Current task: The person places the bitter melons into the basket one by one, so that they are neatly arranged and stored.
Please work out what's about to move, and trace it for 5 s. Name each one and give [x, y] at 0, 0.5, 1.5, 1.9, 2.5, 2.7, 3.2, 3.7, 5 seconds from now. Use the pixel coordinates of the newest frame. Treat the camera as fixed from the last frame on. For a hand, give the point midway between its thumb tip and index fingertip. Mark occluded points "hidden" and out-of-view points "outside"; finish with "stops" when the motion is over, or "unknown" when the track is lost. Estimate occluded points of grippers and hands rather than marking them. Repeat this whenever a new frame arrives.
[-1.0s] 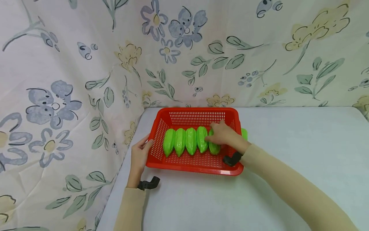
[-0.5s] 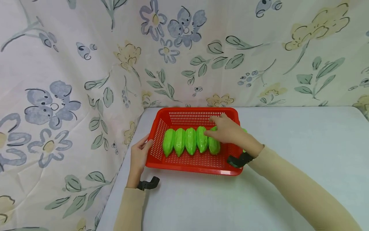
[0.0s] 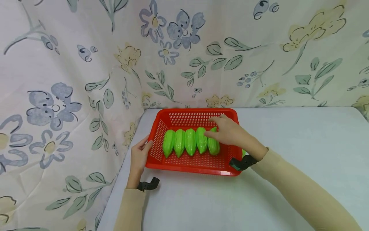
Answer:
green bitter melon: [244, 151] [244, 151] [244, 151] [244, 151] [244, 151] [244, 151] [244, 141] [244, 142] [253, 132]
right hand: [207, 127] [207, 127] [241, 119] [246, 121] [241, 130] [241, 130] [238, 136] [239, 136] [252, 124]

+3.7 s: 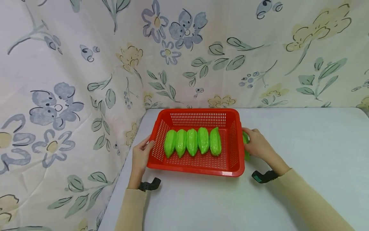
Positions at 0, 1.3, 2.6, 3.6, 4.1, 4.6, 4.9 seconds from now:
green bitter melon: [246, 142] [256, 133] [239, 128] [214, 131] [217, 133] [221, 142] [222, 143]
right hand: [241, 137] [255, 125] [238, 118] [215, 122] [215, 124] [215, 131] [217, 134]

